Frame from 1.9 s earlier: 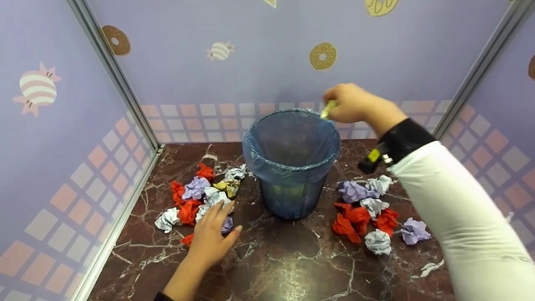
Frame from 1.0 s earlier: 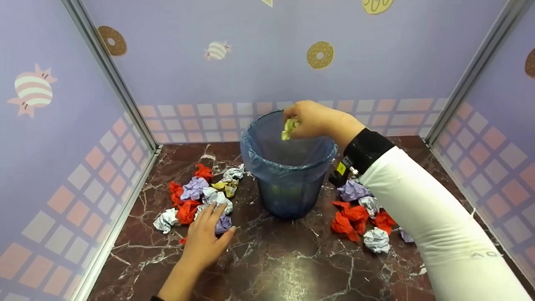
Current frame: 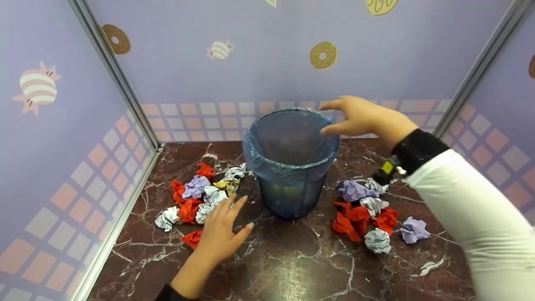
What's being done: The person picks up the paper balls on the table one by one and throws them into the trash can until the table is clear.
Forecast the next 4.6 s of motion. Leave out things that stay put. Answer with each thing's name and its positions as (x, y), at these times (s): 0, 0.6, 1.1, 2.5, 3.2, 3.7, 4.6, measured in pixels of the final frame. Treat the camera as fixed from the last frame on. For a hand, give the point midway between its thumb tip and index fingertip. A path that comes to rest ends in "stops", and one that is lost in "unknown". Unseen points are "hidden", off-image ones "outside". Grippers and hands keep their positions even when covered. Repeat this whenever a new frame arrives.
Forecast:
purple crumpled paper ball: (414, 230) (414, 230) (414, 230) (409, 228) (415, 212) (420, 162) (352, 100)
left hand: (248, 206) (288, 213) (322, 234) unknown
right hand: (318, 117) (381, 135) (394, 180) (406, 230) (412, 214) (412, 168) (351, 106)

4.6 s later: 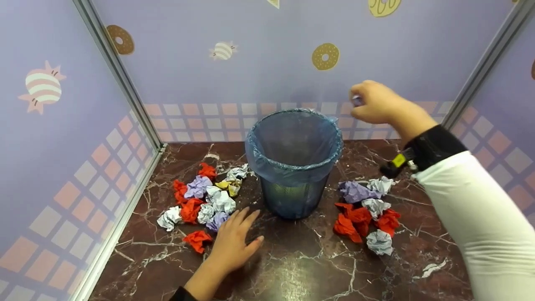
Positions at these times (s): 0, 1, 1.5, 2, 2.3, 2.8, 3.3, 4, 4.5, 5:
purple crumpled paper ball: (357, 100) (304, 121) hidden hidden hidden hidden hidden hidden hidden hidden
white crumpled paper ball: (381, 186) (381, 186) (381, 186) (381, 186) (381, 186) (381, 186) (379, 184) (387, 190) (392, 190) (400, 171)
left hand: (258, 220) (249, 222) (250, 221) (260, 221) (274, 225) (296, 236) (296, 238) (294, 237) (293, 237) (284, 231)
right hand: (354, 107) (298, 124) (291, 121) (323, 115) (348, 118) (370, 149) (378, 179) (386, 183) (390, 183) unknown

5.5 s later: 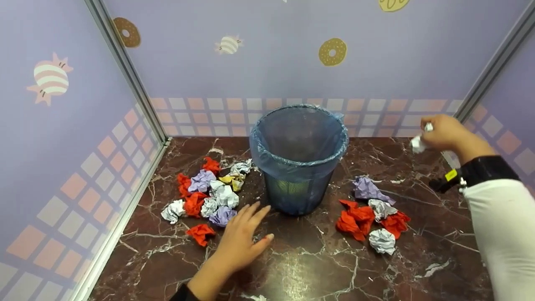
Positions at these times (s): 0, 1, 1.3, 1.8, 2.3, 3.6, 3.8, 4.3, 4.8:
white crumpled paper ball: (420, 141) (336, 107) (318, 119) (314, 136) hidden hidden hidden hidden hidden
left hand: (269, 217) (235, 214) (234, 215) (234, 215) (236, 215) (310, 232) (316, 238) (316, 240) (310, 238)
right hand: (418, 135) (337, 99) (318, 108) (302, 112) (305, 107) (362, 156) (356, 167) (350, 178) (352, 185)

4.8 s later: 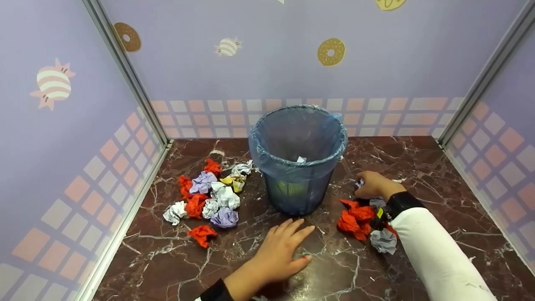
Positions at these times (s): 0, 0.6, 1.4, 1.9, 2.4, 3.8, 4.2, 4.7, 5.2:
purple crumpled paper ball: (359, 183) (364, 182) (389, 147) (393, 111) (352, 91) hidden hidden hidden hidden
left hand: (310, 238) (310, 238) (297, 228) (272, 219) (247, 213) unknown
right hand: (353, 184) (359, 183) (387, 154) (387, 120) (347, 98) (275, 125) (289, 127) (327, 119) (367, 134)

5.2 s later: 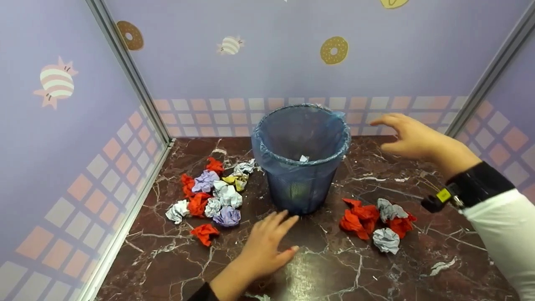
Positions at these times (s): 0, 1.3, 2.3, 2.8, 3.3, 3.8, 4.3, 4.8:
white crumpled paper ball: (390, 210) (382, 205) (384, 201) (391, 194) (405, 170) (407, 127) (361, 121) (307, 112)
left hand: (295, 228) (324, 246) (320, 246) (319, 245) (311, 239) (288, 227) (266, 221) (253, 221)
right hand: (371, 133) (376, 203) (380, 205) (386, 197) (400, 174) (397, 135) (347, 103) (301, 118)

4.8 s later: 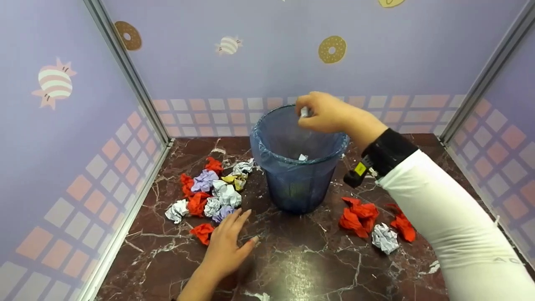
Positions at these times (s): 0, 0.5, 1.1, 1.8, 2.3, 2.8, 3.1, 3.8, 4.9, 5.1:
white crumpled paper ball: (304, 111) (298, 123) hidden hidden hidden hidden hidden hidden hidden hidden
red crumpled paper ball: (403, 225) (403, 225) (403, 225) (403, 225) (403, 225) (401, 221) (406, 220) (407, 216) (413, 179) (411, 161)
left hand: (252, 220) (251, 222) (256, 222) (287, 228) (300, 233) (302, 234) unknown
right hand: (299, 117) (285, 124) (311, 132) (378, 163) (389, 204) (392, 218) (396, 217) (401, 217) (406, 183) (404, 165)

